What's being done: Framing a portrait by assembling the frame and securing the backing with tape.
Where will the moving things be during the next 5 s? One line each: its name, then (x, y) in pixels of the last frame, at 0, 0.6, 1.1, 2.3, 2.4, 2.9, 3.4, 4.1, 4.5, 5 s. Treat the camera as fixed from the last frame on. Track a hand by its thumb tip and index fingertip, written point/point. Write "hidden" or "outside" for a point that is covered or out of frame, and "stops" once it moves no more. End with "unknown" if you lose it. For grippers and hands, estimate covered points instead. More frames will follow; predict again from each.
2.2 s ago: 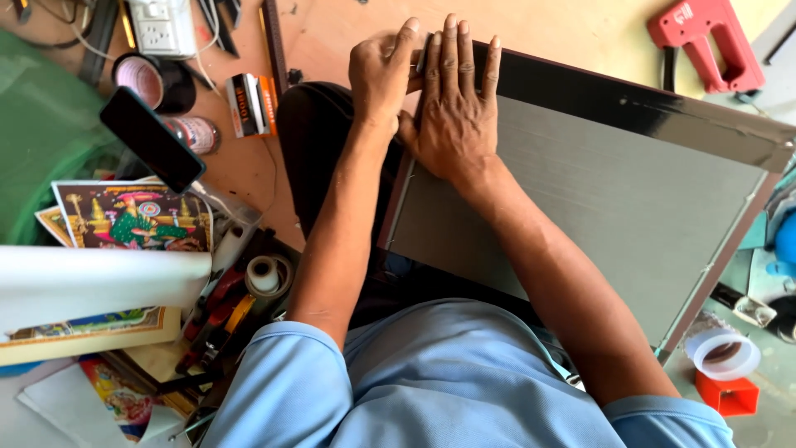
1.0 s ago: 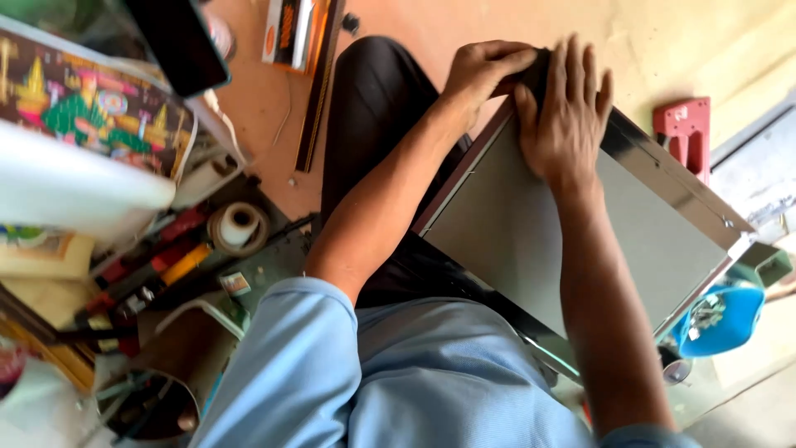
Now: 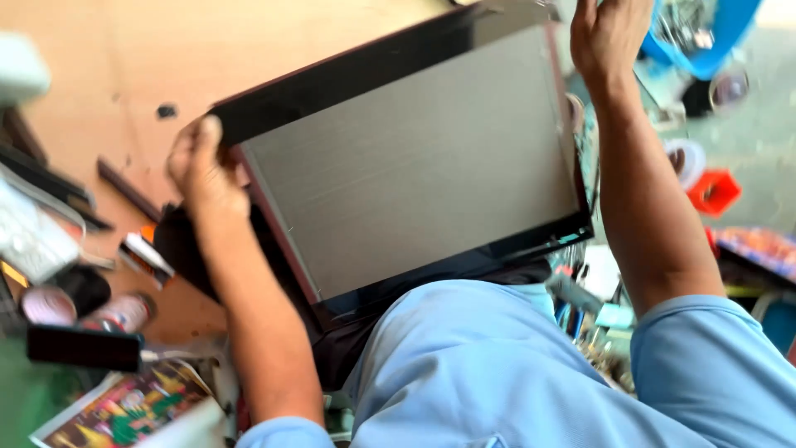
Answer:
picture frame with grey backing: (404, 162) (426, 154) (432, 153) (421, 144) (422, 147) (403, 172) (390, 173) (387, 176) (359, 142) (359, 142)
white utility knife: hidden hidden hidden hidden hidden hidden (237, 159) (216, 155) (336, 162) (330, 162)
left hand: (210, 122)/(209, 119) (197, 130)/(185, 119) (188, 132)/(191, 125) (179, 143)/(171, 130) (187, 143)/(183, 132) (188, 149)/(190, 148) (187, 148)/(199, 148) (184, 153)/(192, 151) (192, 192)/(190, 186) (318, 199)/(296, 163)

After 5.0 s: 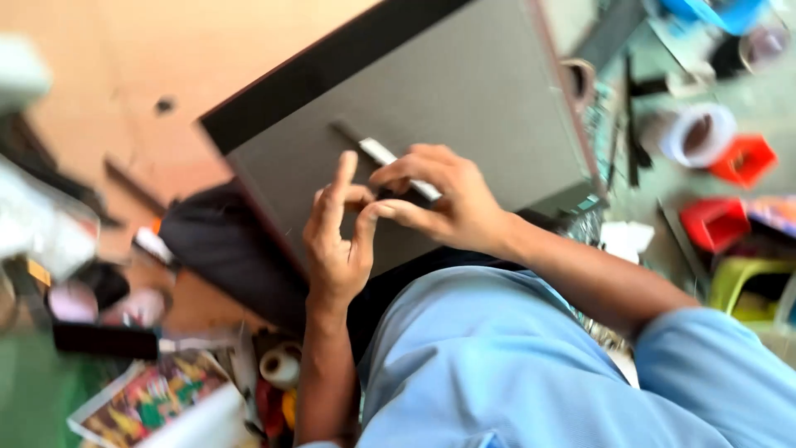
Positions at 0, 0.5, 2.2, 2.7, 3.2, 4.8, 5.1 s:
picture frame with grey backing: (410, 124) (410, 124) (410, 124) (410, 124) (410, 124) (410, 124) (381, 173)
white utility knife: (386, 159) (364, 173) stops
left hand: (378, 203)/(357, 167) (443, 189)/(428, 126) (277, 155)/(251, 113) (213, 253)/(168, 241) (210, 247)/(165, 235) (226, 187)/(180, 174) (228, 180)/(190, 162)
right hand: (383, 209)/(383, 170) (512, 177)/(520, 165) (642, 31)/(640, 42) unknown

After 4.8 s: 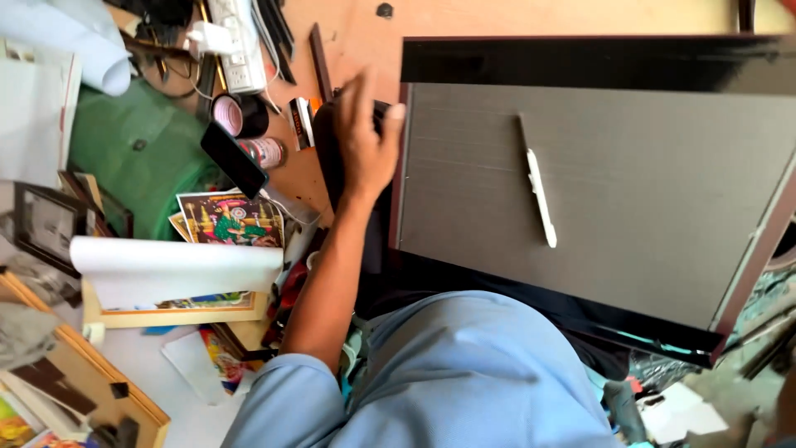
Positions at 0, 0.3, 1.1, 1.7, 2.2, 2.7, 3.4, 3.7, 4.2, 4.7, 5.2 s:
picture frame with grey backing: (585, 193) (553, 184) (515, 146) (508, 150) (492, 163) (492, 163) (492, 163) (492, 163) (480, 160) (506, 156) (502, 136)
white utility knife: (539, 187) (539, 187) (728, 142) (668, 193) (670, 218) (742, 130) (733, 121) (741, 153) (728, 153) (717, 152) (717, 152)
wide black tape roll: (781, 43) (781, 43) (781, 43) (781, 43) (750, 87) outside outside outside outside outside outside
left hand: (394, 103)/(366, 68) (400, 98)/(379, 61) (365, 93)/(350, 53) outside (777, 59)/(749, 65) outside outside outside outside (477, 7)/outside outside

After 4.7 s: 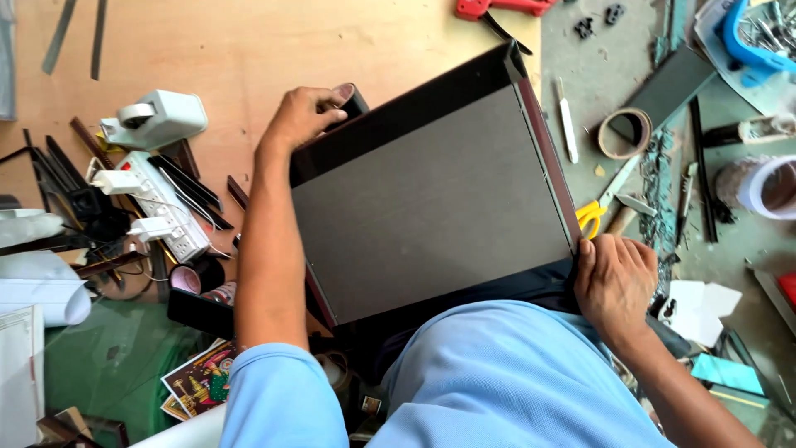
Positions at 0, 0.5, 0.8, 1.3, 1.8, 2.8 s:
picture frame with grey backing: (429, 199) (414, 187) (412, 185) (421, 188) stops
wide black tape roll: (348, 103) (273, 94) (302, 40) (436, 61) (432, 80) (417, 86)
wooden-handled hammer: (622, 220) (622, 220) (622, 220) (622, 220) (640, 207) (552, 114)
left hand: (341, 117)/(339, 98) (276, 105)/(268, 91) (312, 68)/(303, 52) (415, 83)/(417, 66) (412, 88)/(410, 70) (406, 92)/(406, 77)
right hand: (581, 236)/(591, 248) (589, 172)/(598, 201) (580, 207)/(589, 229) (630, 217)/(646, 227) (630, 217)/(655, 211) (569, 117)/(550, 82)

